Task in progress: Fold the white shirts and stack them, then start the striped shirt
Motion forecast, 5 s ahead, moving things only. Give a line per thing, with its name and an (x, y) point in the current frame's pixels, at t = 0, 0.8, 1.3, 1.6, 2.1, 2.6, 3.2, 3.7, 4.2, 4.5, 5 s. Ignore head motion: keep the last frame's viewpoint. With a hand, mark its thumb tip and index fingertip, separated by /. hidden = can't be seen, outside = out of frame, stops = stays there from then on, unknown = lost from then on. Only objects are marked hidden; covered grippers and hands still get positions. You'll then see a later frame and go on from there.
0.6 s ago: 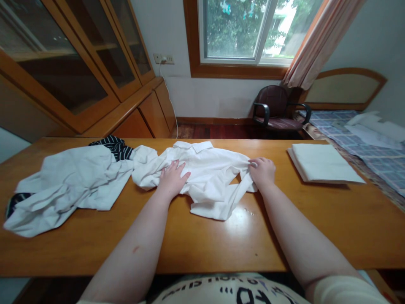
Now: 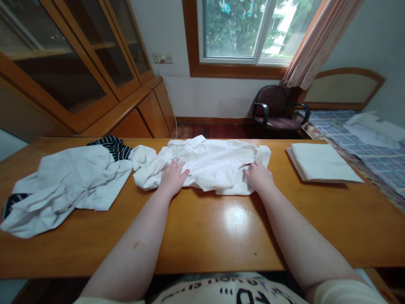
left hand: (187, 169)/(185, 163) (175, 173)/(179, 167) (181, 172)/(180, 168) (181, 171)/(180, 163) (183, 171)/(184, 165) (181, 164)/(184, 166) (191, 173)/(192, 172) (194, 180)/(192, 177) (194, 184)/(191, 177) (192, 179)/(182, 188) (185, 172)/(179, 168)
right hand: (245, 168)/(249, 166) (232, 174)/(229, 174) (232, 178)/(229, 170) (238, 168)/(234, 166) (244, 168)/(237, 170) (262, 159)/(253, 157) (233, 173)/(232, 160) (229, 175)/(228, 163) (230, 172)/(231, 165) (230, 173)/(230, 165) (229, 180)/(231, 165)

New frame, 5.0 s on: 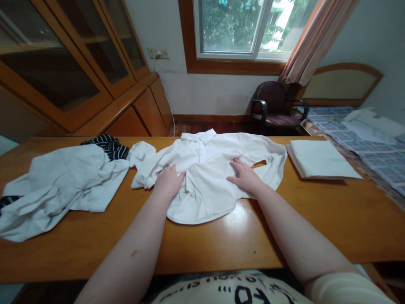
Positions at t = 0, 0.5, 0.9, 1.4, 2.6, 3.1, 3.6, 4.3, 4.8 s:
white button-up shirt: (208, 173) (208, 173) (208, 175) (207, 177) (211, 177) (210, 177) (210, 177) (209, 179) (204, 185)
left hand: (183, 171)/(177, 167) (182, 173)/(182, 169) (180, 172)/(174, 165) (186, 176)/(185, 171) (170, 185)/(159, 179) (164, 176)/(162, 176) (158, 171)/(157, 168) (167, 182)/(154, 163) unknown
right hand: (228, 178)/(230, 163) (230, 178)/(230, 171) (236, 179)/(238, 182) (229, 185)/(227, 167) (234, 169)/(234, 160) stops

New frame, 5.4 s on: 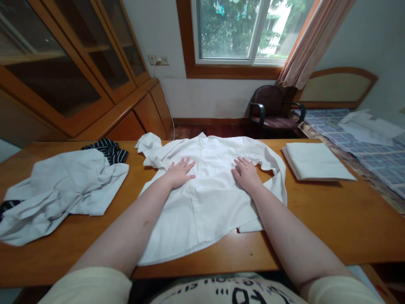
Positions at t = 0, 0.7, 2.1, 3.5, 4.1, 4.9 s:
white button-up shirt: (206, 188) (206, 184) (205, 189) (208, 194) (209, 199) (210, 206)
left hand: (195, 175)/(195, 162) (197, 163)/(191, 151) (200, 176)/(200, 165) (199, 178)/(196, 163) unknown
right hand: (232, 170)/(234, 161) (232, 190)/(235, 169) (241, 188)/(245, 163) (238, 182)/(241, 168) unknown

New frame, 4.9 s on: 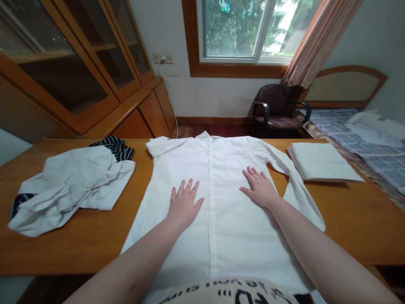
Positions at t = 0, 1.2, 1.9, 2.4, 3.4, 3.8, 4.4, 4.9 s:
left hand: (201, 198)/(198, 182) (202, 202)/(199, 185) (193, 169)/(189, 160) (189, 174)/(186, 164) (153, 153)/(154, 155) (155, 152)/(150, 153) (152, 148)/(159, 149) (162, 150)/(160, 146)
right hand: (241, 187)/(244, 171) (278, 157)/(279, 165) (237, 171)/(239, 168) (227, 180)/(230, 179) (217, 177)/(217, 167) (217, 177)/(217, 167) unknown

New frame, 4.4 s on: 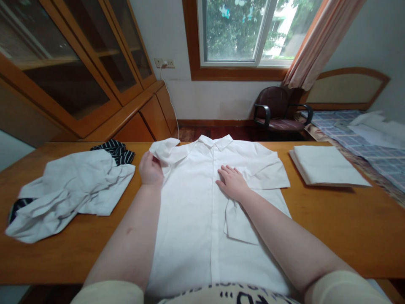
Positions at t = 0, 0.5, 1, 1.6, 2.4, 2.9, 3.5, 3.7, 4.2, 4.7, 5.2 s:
left hand: (152, 152)/(159, 153) (162, 153)/(160, 150) (178, 165)/(181, 166) (180, 165)/(178, 156) (195, 178)/(193, 185) (192, 179)/(192, 172) (201, 195)/(200, 199) (198, 191)/(202, 194) (188, 177)/(191, 170) (164, 166)/(166, 163) (157, 166)/(158, 165)

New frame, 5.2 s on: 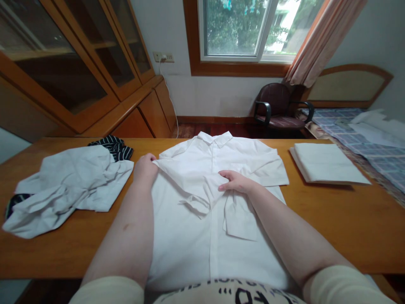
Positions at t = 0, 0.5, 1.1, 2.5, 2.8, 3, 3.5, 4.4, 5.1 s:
left hand: (156, 162)/(157, 161) (154, 165)/(154, 163) (149, 156)/(154, 147) (170, 152)/(167, 149) (162, 150)/(164, 147) (164, 150)/(164, 142) (178, 152)/(180, 147) (165, 152)/(162, 157) unknown
right hand: (219, 189)/(216, 183) (219, 185)/(214, 182) (224, 198)/(217, 193) (215, 184)/(212, 184) (220, 191)/(218, 191) (224, 192)/(221, 193) (232, 178)/(231, 180) (222, 180)/(219, 179) (219, 178)/(217, 175)

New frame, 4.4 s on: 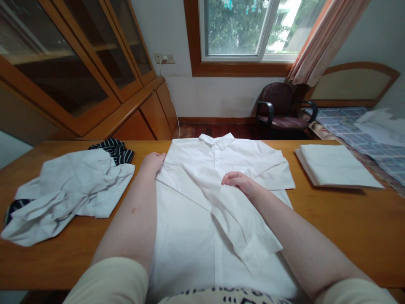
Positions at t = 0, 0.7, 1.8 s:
right hand: (226, 184)/(223, 184) (223, 182)/(220, 179) (230, 176)/(228, 174)

